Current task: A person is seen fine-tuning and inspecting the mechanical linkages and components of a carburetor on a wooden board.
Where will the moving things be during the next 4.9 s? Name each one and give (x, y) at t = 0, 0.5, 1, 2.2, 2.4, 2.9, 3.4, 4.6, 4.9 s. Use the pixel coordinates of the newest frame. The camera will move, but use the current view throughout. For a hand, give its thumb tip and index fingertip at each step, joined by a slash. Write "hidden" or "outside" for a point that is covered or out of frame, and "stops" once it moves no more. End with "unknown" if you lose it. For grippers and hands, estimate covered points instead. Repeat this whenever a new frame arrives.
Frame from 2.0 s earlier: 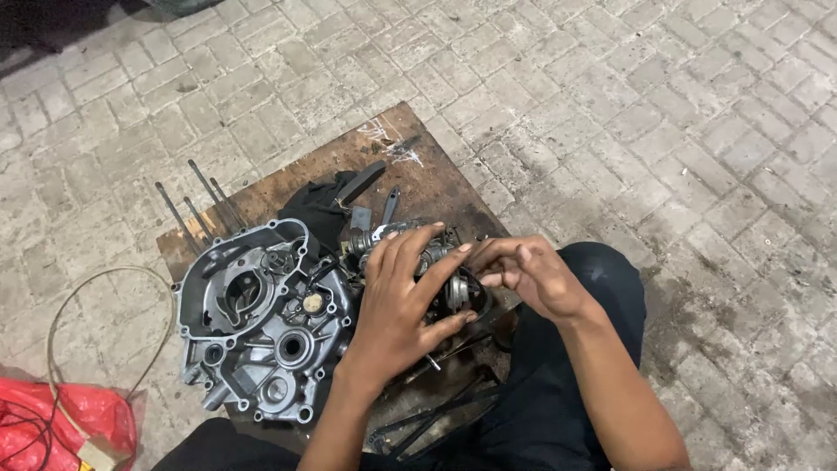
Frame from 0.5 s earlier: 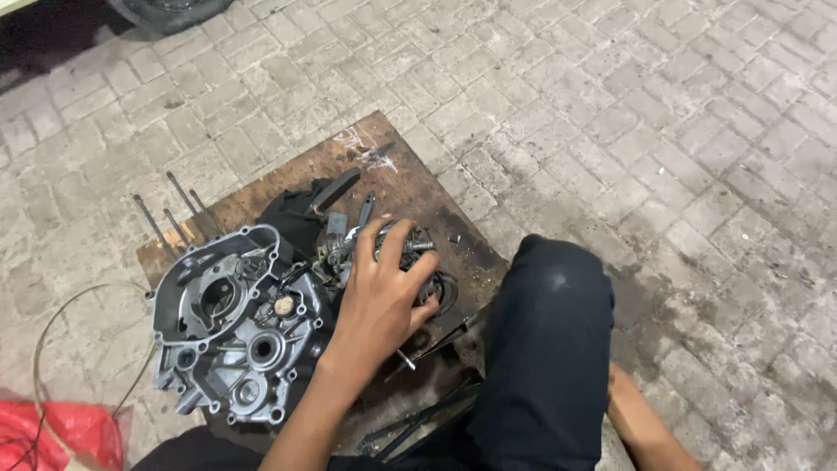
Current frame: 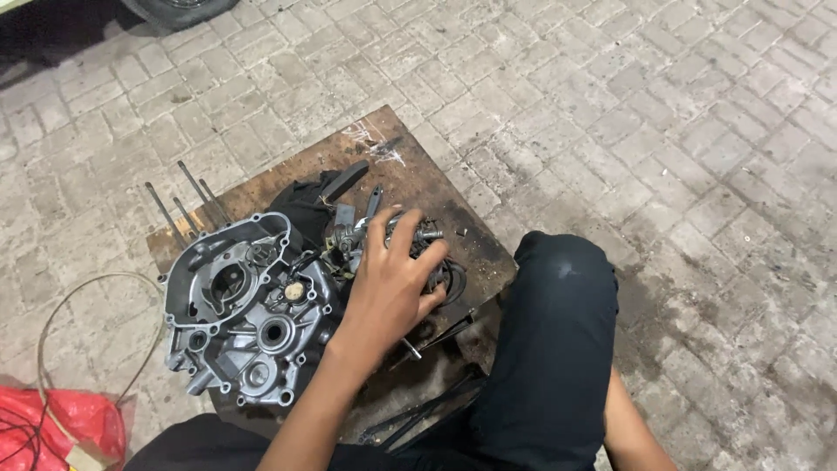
small brown sandpaper piece: hidden hidden (631, 248) (454, 254) (454, 256) (457, 262) (464, 263) stops
left hand: (434, 284)/(437, 251) (431, 285)/(437, 252) (433, 291)/(438, 257) (441, 311)/(451, 232) (437, 308)/(449, 233) (439, 309)/(451, 238) (439, 310)/(451, 239) (450, 305)/(452, 237) (447, 306)/(452, 238)
right hand: (623, 314)/(620, 309) (611, 281)/(609, 283) (609, 240)/(612, 250) (466, 256)/(455, 266) (468, 256)/(449, 259) (465, 276)/(445, 263) (481, 271)/(447, 266) (490, 256)/(460, 270) (488, 257)/(461, 269)

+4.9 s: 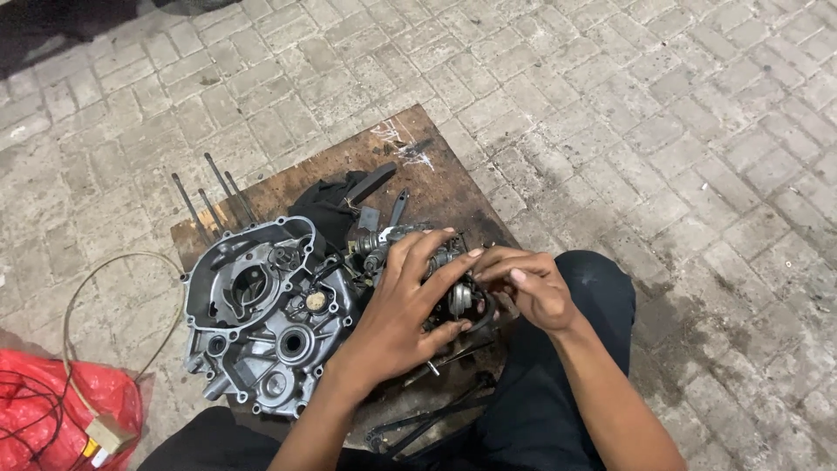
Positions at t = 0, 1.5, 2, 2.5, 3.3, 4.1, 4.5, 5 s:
right hand: (513, 275)/(482, 284) (506, 304)/(475, 284) (498, 296)/(475, 276) (518, 282)/(487, 263) (547, 273)/(493, 260) (516, 290)/(486, 269) (495, 307)/(484, 268) (496, 303)/(484, 272)

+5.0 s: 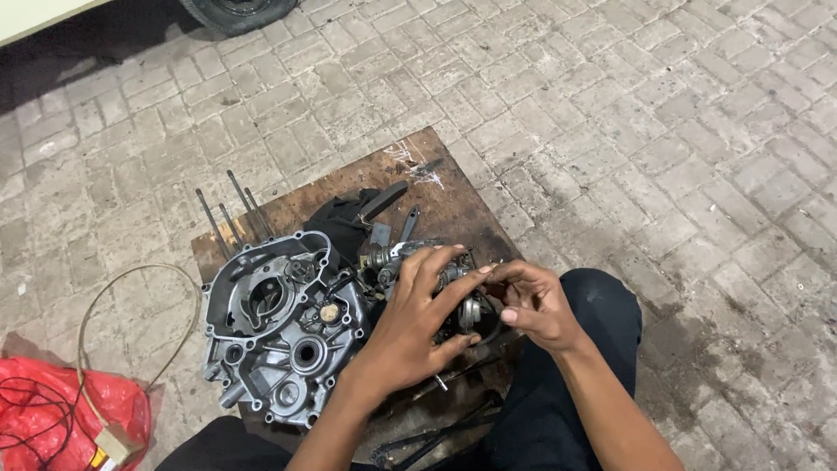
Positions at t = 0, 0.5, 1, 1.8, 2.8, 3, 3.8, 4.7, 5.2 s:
small brown sandpaper piece: (494, 288) (496, 291) (495, 290) (497, 288) (496, 287) (508, 275) (498, 293) stops
right hand: (505, 315)/(492, 285) (512, 309)/(496, 286) (511, 306)/(497, 288) (515, 297)/(497, 292) (491, 304)/(495, 291) (513, 289)/(527, 273) (493, 313)/(492, 297) (486, 325)/(490, 297) (497, 336)/(494, 304)

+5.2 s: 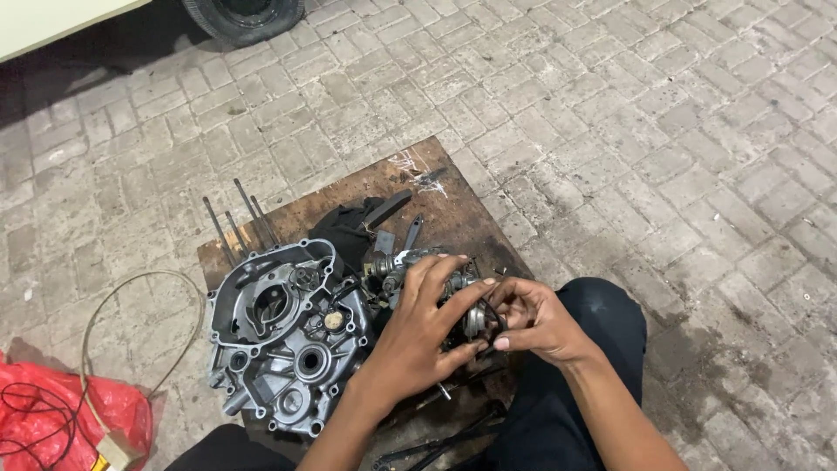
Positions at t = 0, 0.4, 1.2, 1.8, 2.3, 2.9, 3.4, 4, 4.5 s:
small brown sandpaper piece: (501, 305) (497, 302) (503, 277) (495, 281) (507, 292) (493, 282) (491, 274) (485, 280) (484, 278)
left hand: (475, 346)/(487, 284) (479, 344)/(478, 267) (482, 345)/(475, 270) (482, 345)/(478, 270) (481, 346)/(481, 270) (479, 346)/(480, 271) (478, 344)/(476, 270) stops
right hand: (498, 343)/(496, 311) (495, 309)/(489, 298) (502, 287)/(518, 279) (485, 289)/(480, 278) (518, 291)/(490, 278) (485, 293)/(481, 281) (484, 284)/(490, 299) (482, 289)/(485, 276) (479, 275)/(494, 308)

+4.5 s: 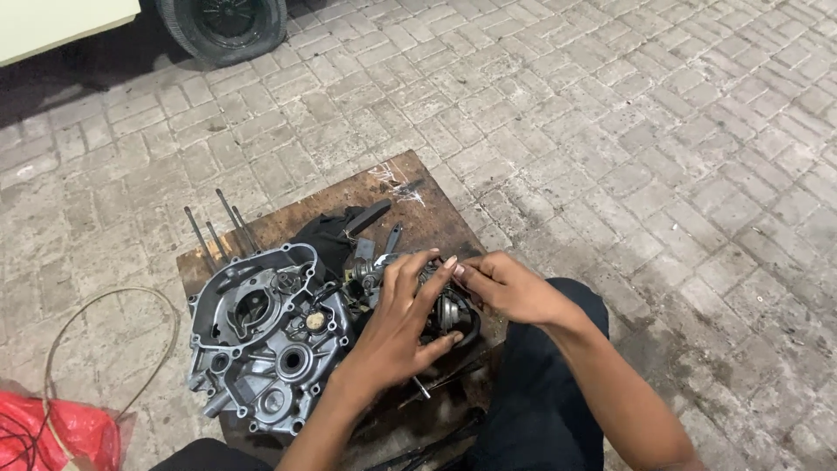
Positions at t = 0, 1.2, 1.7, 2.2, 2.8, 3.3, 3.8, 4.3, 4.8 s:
right hand: (458, 272)/(472, 302) (470, 264)/(462, 284) (468, 288)/(470, 279) (463, 271)/(465, 276) (469, 294)/(474, 289) (469, 284)/(458, 288) (474, 291)/(467, 276) (463, 276)/(473, 297) (461, 293)/(461, 283)

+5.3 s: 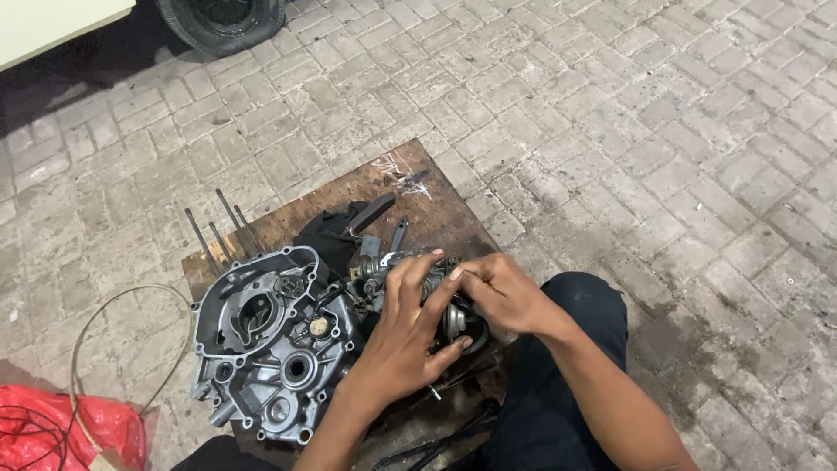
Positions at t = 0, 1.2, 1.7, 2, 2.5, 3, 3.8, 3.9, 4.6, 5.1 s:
small brown sandpaper piece: (466, 281) (471, 279) (480, 289) (479, 254) (493, 268) (487, 281) (482, 282) (483, 283) (484, 288) (489, 277)
right hand: (461, 279)/(476, 300) (468, 286)/(466, 290) (466, 275)/(481, 298) (480, 282)/(481, 283) (501, 273)/(498, 279) (490, 295)/(480, 278) (491, 294)/(469, 285) (481, 303)/(475, 286) (489, 296)/(469, 280) (475, 289)/(471, 283)

